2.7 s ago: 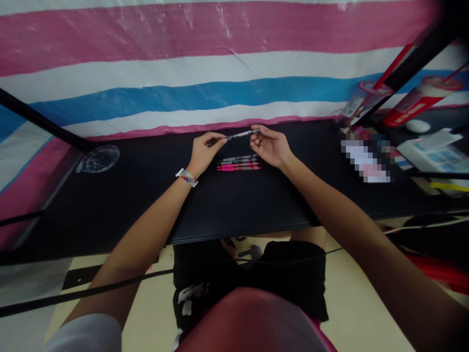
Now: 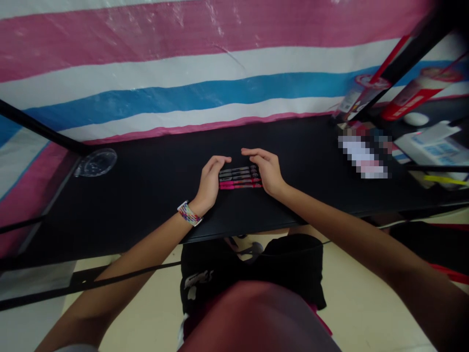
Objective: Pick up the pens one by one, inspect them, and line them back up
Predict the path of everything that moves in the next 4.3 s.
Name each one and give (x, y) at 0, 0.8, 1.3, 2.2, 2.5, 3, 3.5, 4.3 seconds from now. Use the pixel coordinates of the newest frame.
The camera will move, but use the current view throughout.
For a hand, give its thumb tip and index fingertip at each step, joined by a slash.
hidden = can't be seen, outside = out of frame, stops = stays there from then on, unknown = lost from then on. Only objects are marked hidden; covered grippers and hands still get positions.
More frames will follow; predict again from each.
pink pen: (240, 187) (241, 194) (233, 142) stops
left hand: (222, 158)/(230, 163) (216, 165)/(218, 166) (224, 143)/(225, 142) (218, 136)/(212, 156) (222, 140)/(222, 146) (216, 133)/(220, 150) (215, 132)/(218, 150) (213, 131)/(217, 156)
right hand: (250, 158)/(243, 155) (252, 196)/(244, 199) (241, 140)/(242, 139) (239, 144)/(237, 140) (241, 139)/(239, 136) stops

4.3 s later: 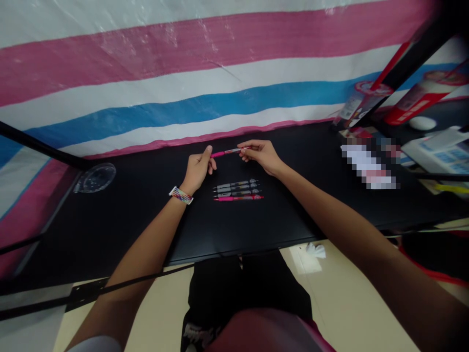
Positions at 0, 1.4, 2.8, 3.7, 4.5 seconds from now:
left hand: (211, 144)/(216, 168) (211, 146)/(214, 161) (212, 154)/(211, 150) (212, 148)/(215, 163) (218, 156)/(214, 142)
right hand: (239, 151)/(238, 147) (241, 148)/(240, 144) (255, 142)/(253, 139) (243, 150)/(241, 145) (243, 149)/(240, 145)

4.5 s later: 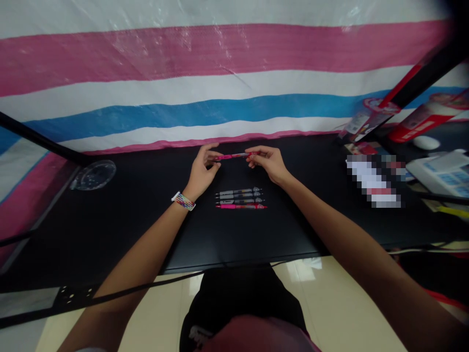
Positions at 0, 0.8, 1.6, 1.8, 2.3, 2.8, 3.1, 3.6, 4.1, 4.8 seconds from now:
pink pen: (234, 156) (236, 155) (238, 154) (238, 154) (239, 154) (239, 154) (239, 154) (239, 154) (235, 157) (240, 184)
left hand: (222, 161)/(219, 147) (221, 158)/(221, 156) (224, 158)/(223, 155) (224, 159)/(223, 156) (225, 159)/(224, 157) (224, 159)/(224, 158) (223, 159)/(224, 158) (224, 160)/(224, 159) (225, 162)/(222, 160) (231, 184)/(231, 187)
right hand: (248, 157)/(245, 152) (253, 151)/(244, 150) (260, 149)/(243, 147) (260, 149)/(242, 148) (261, 147)/(242, 148) (260, 148)/(241, 147) (259, 150)/(241, 149) (259, 148)/(243, 147) (250, 154)/(242, 152) (249, 185)/(244, 184)

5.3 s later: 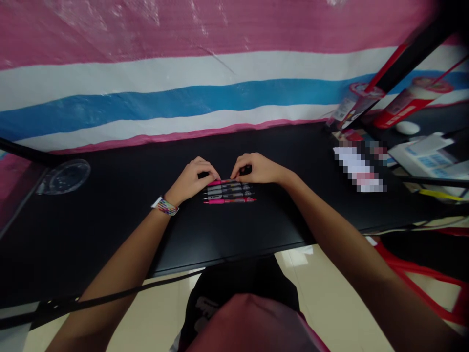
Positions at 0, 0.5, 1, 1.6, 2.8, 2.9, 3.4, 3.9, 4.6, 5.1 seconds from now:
pink pen: (230, 201) (230, 201) (224, 203) (222, 211) (222, 155) (221, 156) (222, 152) stops
left hand: (218, 175)/(219, 182) (217, 174)/(221, 178) (216, 174)/(221, 178) (216, 172)/(220, 177) (208, 156)/(211, 160) (204, 151)/(207, 168) (206, 152)/(205, 159) (207, 155)/(203, 151) (199, 151)/(199, 150) (210, 158)/(204, 146)
right hand: (238, 180)/(232, 182) (234, 182)/(233, 185) (219, 207)/(225, 206) (225, 211)/(221, 215) (231, 156)/(234, 151) (230, 157)/(233, 152) (233, 152)/(235, 149) (236, 150)/(236, 144) (248, 144)/(248, 141) (235, 151)/(237, 147)

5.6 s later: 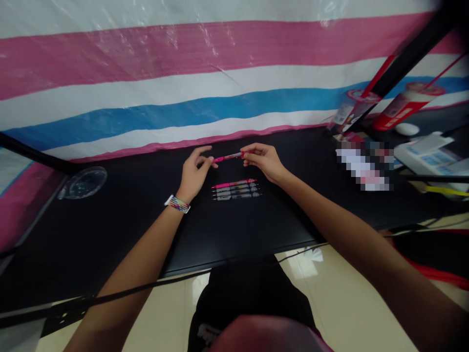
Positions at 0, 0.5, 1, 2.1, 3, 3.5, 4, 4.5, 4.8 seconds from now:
pink pen: (229, 156) (229, 154) (232, 155) (235, 149) (235, 148) (236, 150) (237, 150) (232, 150) (230, 156)
left hand: (214, 157)/(212, 146) (217, 160)/(211, 153) (218, 160)/(217, 155) (220, 158)/(208, 149) (220, 157)/(208, 149) (221, 158)/(211, 151) (221, 160)/(212, 152) (218, 160)/(212, 155) (218, 165)/(215, 159)
right hand: (242, 155)/(243, 151) (244, 154)/(244, 150) (244, 154)/(244, 149) (258, 141)/(239, 141) (258, 139)/(240, 141) (257, 139)/(242, 142) (255, 139)/(243, 142) (250, 140)/(242, 149) (242, 153)/(244, 153)

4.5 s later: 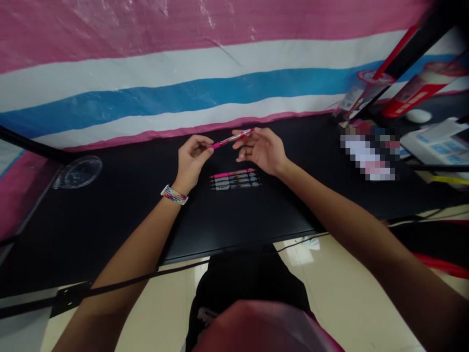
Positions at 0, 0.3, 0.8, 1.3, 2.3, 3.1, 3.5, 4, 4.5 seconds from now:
black and grey pen: (234, 178) (234, 178) (234, 178) (234, 178) (234, 178) (233, 184) (234, 191) (230, 191) (230, 191)
black and grey pen: (234, 182) (234, 182) (234, 182) (234, 182) (234, 182) (234, 188) (235, 195) (230, 196) (230, 196)
black and grey pen: (235, 187) (235, 187) (235, 187) (235, 187) (235, 187) (235, 193) (237, 200) (237, 203) (233, 166)
pink pen: (233, 173) (233, 173) (233, 173) (233, 173) (233, 173) (232, 179) (233, 186) stops
pink pen: (230, 139) (228, 145) (233, 161) (235, 168) (232, 171) (231, 175) (232, 181) stops
left hand: (216, 149)/(210, 144) (216, 155)/(213, 148) (224, 164)/(226, 161) (223, 171)/(228, 170) (204, 156)/(209, 156) (208, 171)/(212, 168) (213, 180)/(214, 175) (209, 181)/(208, 176) (227, 164)/(229, 168)
right hand: (250, 128)/(241, 137) (241, 141)/(243, 142) (248, 160)/(243, 160) (250, 166)/(244, 168) (257, 158)/(253, 146) (250, 170)/(243, 158) (252, 178)/(244, 171) (246, 203)/(242, 207) (241, 170)/(239, 168)

